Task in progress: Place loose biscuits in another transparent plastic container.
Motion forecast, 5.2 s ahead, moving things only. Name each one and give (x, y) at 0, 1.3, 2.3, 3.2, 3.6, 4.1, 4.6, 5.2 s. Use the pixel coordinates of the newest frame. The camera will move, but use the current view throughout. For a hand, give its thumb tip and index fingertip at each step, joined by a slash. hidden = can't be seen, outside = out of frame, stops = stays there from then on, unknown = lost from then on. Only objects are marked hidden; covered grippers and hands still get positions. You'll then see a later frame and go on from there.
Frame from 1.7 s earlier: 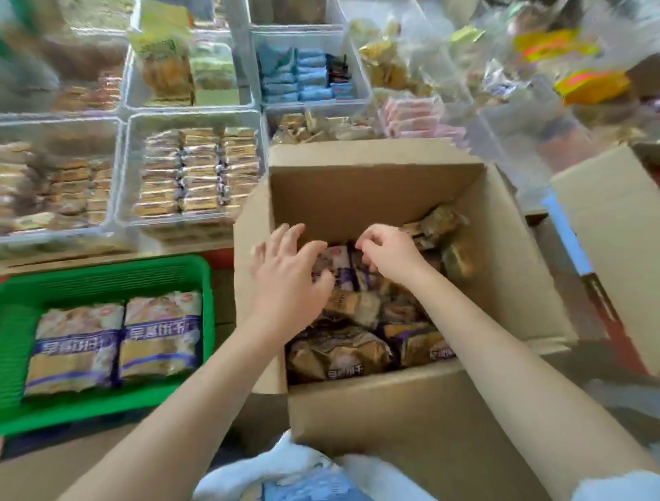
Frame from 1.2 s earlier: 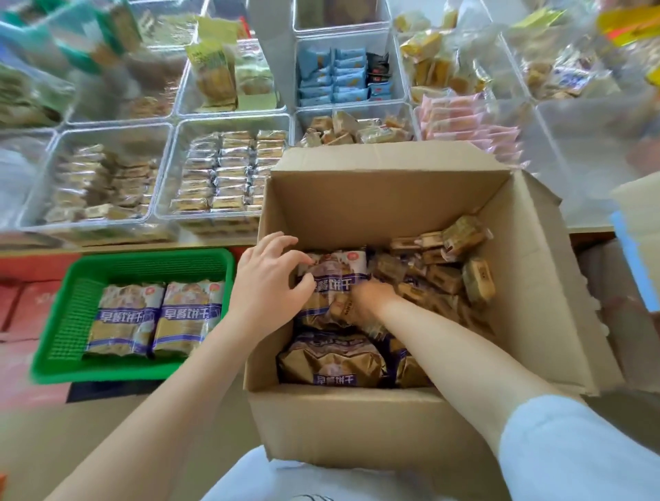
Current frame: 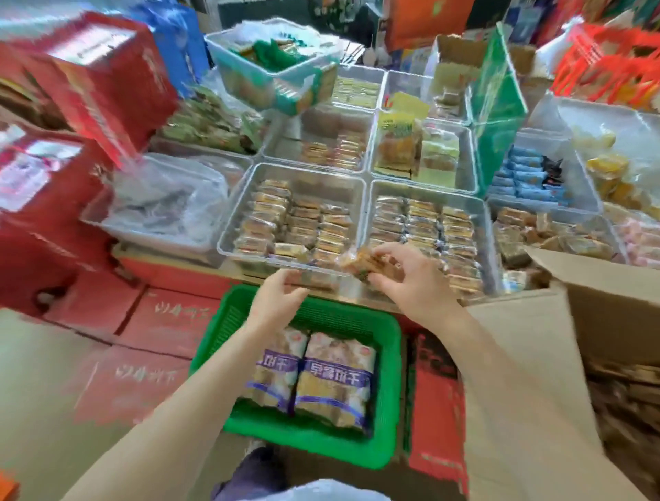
small wrapped brown biscuit pack: (365, 262) (274, 231) hidden hidden hidden hidden hidden hidden
small wrapped brown biscuit pack: hidden hidden outside outside (568, 338) (316, 226) (286, 226) (284, 223)
left hand: (314, 290)/(309, 272) (262, 251)/(263, 235) outside outside/(658, 376) (576, 350)/(573, 329) (265, 247)/(259, 224) (261, 239)/(267, 228) (262, 243)/(264, 233)
right hand: (376, 278)/(375, 258) (280, 234)/(295, 228) outside outside (587, 347)/(565, 326) (327, 240)/(333, 228) (284, 224)/(295, 224) (293, 228)/(307, 223)

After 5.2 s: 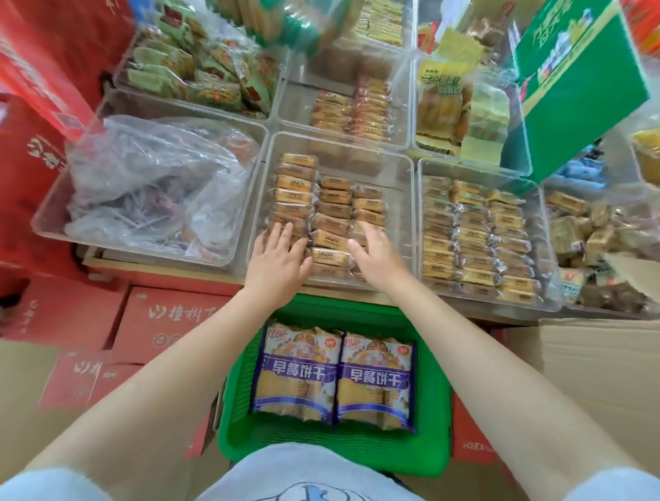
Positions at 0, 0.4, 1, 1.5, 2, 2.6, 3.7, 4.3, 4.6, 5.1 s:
small wrapped brown biscuit pack: outside outside outside outside outside (372, 227) (344, 217) hidden hidden hidden
purple and gold biscuit bag: outside outside outside outside outside outside outside outside outside (596, 452)
left hand: (308, 254)/(303, 234) (596, 336)/(584, 329) outside outside outside (326, 267)/(306, 236) (340, 286)/(334, 253) outside outside outside
right hand: (348, 234)/(357, 221) (647, 312)/(622, 328) outside outside outside (381, 242)/(387, 232) (394, 279)/(381, 276) outside outside/(598, 451) (622, 468)/(592, 399)

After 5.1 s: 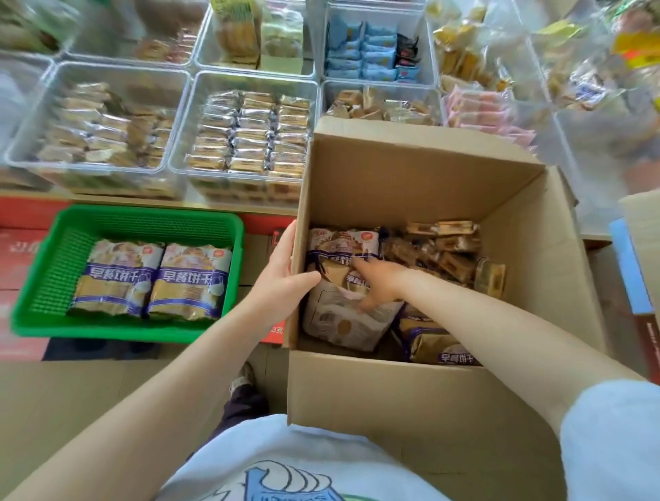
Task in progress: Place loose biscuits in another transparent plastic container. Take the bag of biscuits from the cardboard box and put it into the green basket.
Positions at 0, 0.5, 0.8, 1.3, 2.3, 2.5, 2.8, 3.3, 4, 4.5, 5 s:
purple and gold biscuit bag: (349, 305) (382, 239) (384, 117) (124, 160) (101, 271) stops
small wrapped brown biscuit pack: hidden hidden hidden hidden hidden hidden hidden hidden (460, 235) (355, 187) (114, 143)
left hand: (320, 272)/(301, 217) (330, 263)/(299, 212) (367, 232)/(364, 117) (64, 125)/(102, 144) (59, 259)/(58, 254) (60, 263)/(57, 247) (117, 221)/(124, 214) (369, 229)/(380, 228) (364, 245)/(365, 235) (356, 177)/(329, 159) (98, 139)/(112, 133)
right hand: (355, 309)/(349, 259) (388, 241)/(395, 218) (418, 103)/(412, 104) (242, 110)/(231, 133) (110, 264)/(130, 270) (119, 261)/(128, 267) (140, 192)/(122, 192) (439, 230)/(432, 239) (470, 243)/(470, 230) (374, 163)/(367, 161) (111, 149)/(128, 143)

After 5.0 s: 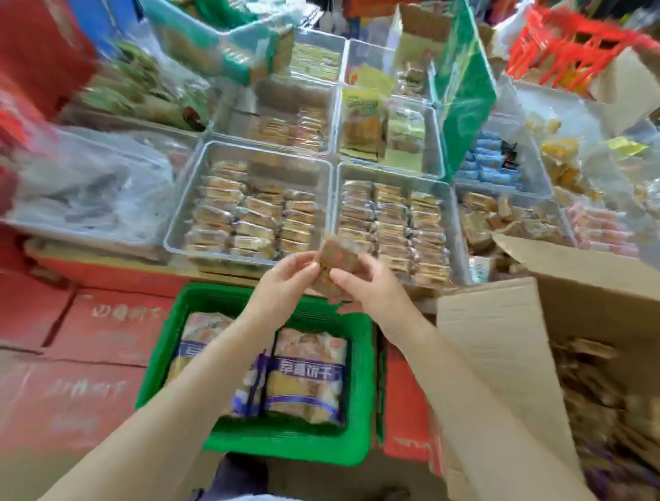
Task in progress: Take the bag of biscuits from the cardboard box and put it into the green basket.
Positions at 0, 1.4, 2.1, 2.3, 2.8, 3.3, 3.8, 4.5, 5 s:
small wrapped brown biscuit pack: hidden hidden (580, 373) (540, 358) (510, 349) (625, 308) (296, 229) (273, 246) (282, 237)
left hand: (327, 264)/(331, 253) (250, 253)/(249, 222) (538, 341)/(512, 299) (519, 328)/(506, 301) (533, 321)/(511, 301) (642, 354)/(595, 252) (289, 277)/(264, 222) (247, 277)/(243, 235) (339, 263)/(341, 255)
right hand: (339, 274)/(341, 263) (285, 238)/(283, 244) (603, 334)/(588, 334) (547, 343)/(541, 339) (514, 356)/(513, 343) (610, 286)/(576, 301) (301, 236)/(310, 231) (274, 241)/(283, 247) (379, 239)/(368, 237)

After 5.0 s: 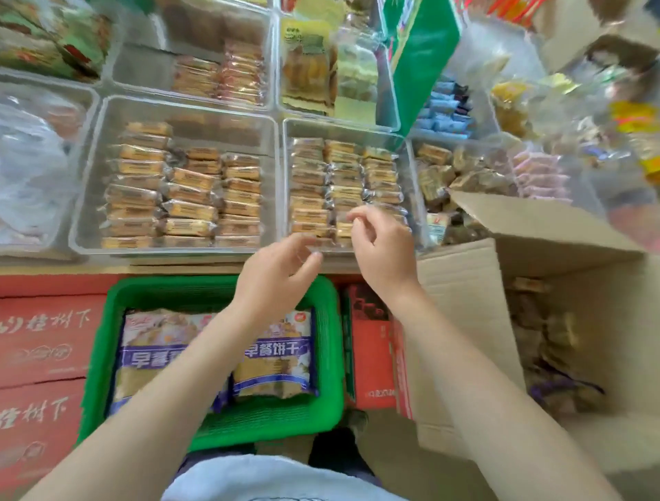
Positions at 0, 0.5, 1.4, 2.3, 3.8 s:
small wrapped brown biscuit pack: hidden hidden (542, 293) (256, 218) (313, 241)
left hand: (311, 251)/(311, 239) (625, 325)/(612, 297) (561, 300)/(544, 280) (221, 251)/(196, 212) (459, 304)/(436, 276)
right hand: (352, 219)/(340, 216) (584, 301)/(576, 294) (525, 292)/(526, 291) (276, 227)/(280, 214) (489, 246)/(473, 250)

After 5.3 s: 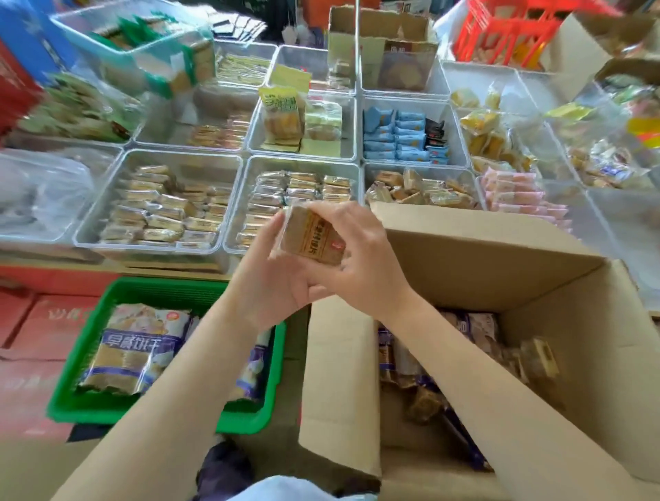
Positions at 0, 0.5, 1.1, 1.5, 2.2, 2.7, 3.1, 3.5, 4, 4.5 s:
small wrapped brown biscuit pack: (312, 236) (116, 225) (181, 202) (184, 211) hidden hidden hidden hidden hidden hidden
small wrapped brown biscuit pack: hidden hidden hidden hidden (409, 357) (403, 349) (418, 281) (230, 202) (159, 184) (196, 202)
left hand: (289, 214)/(346, 228) (123, 210)/(155, 223) (148, 240)/(156, 230) (147, 241)/(152, 233) (414, 304)/(370, 262) (400, 300)/(364, 256) (426, 311)/(392, 246) (275, 214)/(263, 207) (145, 198)/(154, 197) (186, 208)/(187, 202)
right hand: (304, 255)/(313, 207) (126, 231)/(129, 220) (204, 208)/(196, 208) (185, 234)/(190, 228) (430, 294)/(421, 300) (413, 368)/(398, 325) (429, 273)/(396, 305) (280, 214)/(271, 232) (169, 198)/(176, 188) (204, 201)/(210, 203)

